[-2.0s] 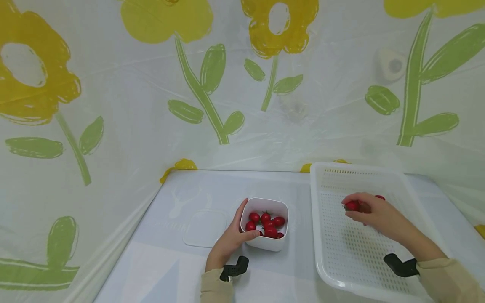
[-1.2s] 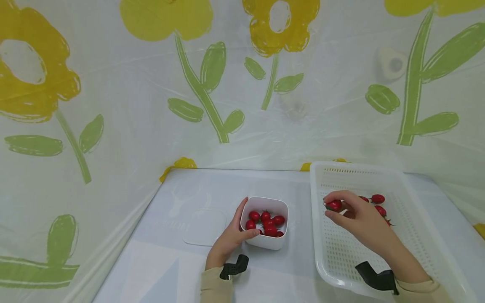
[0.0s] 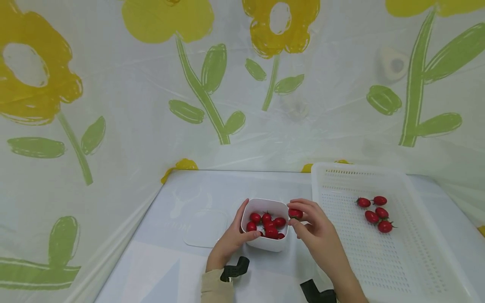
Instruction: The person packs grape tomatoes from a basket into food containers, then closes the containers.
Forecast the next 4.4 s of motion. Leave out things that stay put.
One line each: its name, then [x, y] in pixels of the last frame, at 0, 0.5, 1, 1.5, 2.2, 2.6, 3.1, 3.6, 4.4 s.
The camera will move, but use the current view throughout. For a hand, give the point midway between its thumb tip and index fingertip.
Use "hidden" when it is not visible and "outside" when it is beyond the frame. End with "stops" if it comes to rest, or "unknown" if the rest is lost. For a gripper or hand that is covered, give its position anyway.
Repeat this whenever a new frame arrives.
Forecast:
red grape tomato: [295, 214] [290, 215] [277, 220] [270, 225] [269, 225] [269, 226] [252, 217] stops
right hand: [289, 214] [282, 216] [269, 222] [265, 227] [265, 228] [264, 228] [264, 225] [269, 223] [296, 213]

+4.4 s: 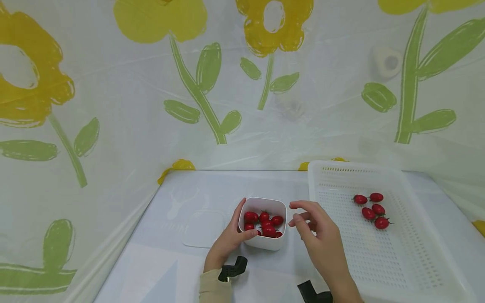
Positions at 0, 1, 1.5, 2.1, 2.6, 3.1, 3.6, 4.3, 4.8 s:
red grape tomato: [382, 223] [382, 223] [382, 223] [382, 223] [382, 223] [382, 223] [376, 222] [372, 227] [364, 218]
right hand: [292, 211] [326, 199] [341, 199] [359, 205] [367, 215] [369, 222] [367, 225] [367, 235] [359, 221]

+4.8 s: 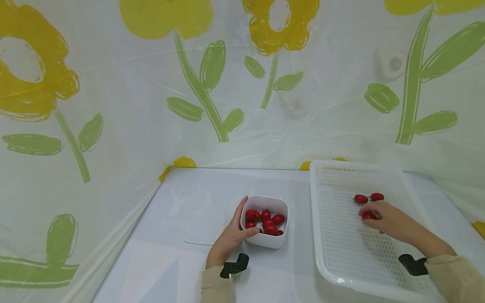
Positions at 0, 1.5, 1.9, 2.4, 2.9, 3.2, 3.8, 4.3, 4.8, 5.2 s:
red grape tomato: [369, 216] [321, 213] [303, 212] [294, 209] [283, 208] [278, 212] [274, 214] [273, 214] [270, 212] [269, 211]
right hand: [361, 221] [313, 216] [296, 215] [289, 208] [277, 208] [271, 213] [268, 216] [270, 216] [270, 216] [266, 216]

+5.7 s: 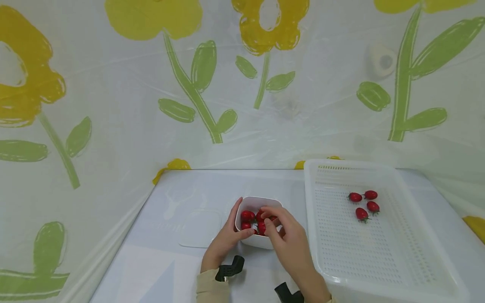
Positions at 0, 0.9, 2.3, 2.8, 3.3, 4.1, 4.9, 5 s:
red grape tomato: [361, 214] [361, 214] [361, 214] [361, 214] [360, 220] [363, 223] [348, 204] [344, 202]
right hand: [262, 217] [302, 204] [358, 202] [358, 216] [356, 222] [357, 229] [343, 208] [341, 206]

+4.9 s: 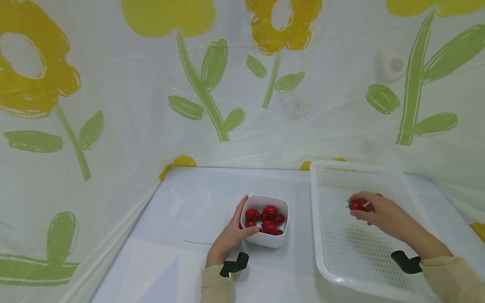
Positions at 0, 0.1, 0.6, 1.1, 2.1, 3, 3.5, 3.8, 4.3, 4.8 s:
red grape tomato: [356, 205] [353, 203] [338, 199] [325, 198] [294, 205] [273, 215] [271, 218] [269, 217] [263, 217] [263, 217]
right hand: [350, 209] [347, 207] [334, 200] [322, 196] [289, 205] [269, 215] [266, 219] [265, 218] [268, 216] [270, 213]

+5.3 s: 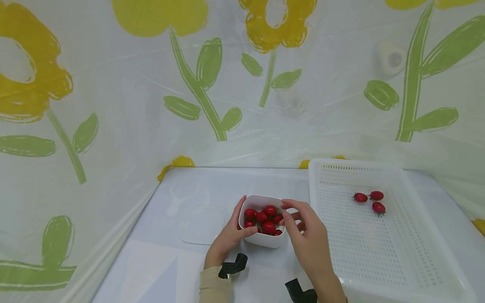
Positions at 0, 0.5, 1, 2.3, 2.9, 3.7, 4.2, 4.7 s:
red grape tomato: [378, 207] [378, 207] [378, 207] [378, 207] [378, 207] [374, 214] [367, 215] [354, 210]
right hand: [283, 209] [290, 205] [298, 205] [365, 200] [366, 211] [371, 219] [365, 222] [352, 216]

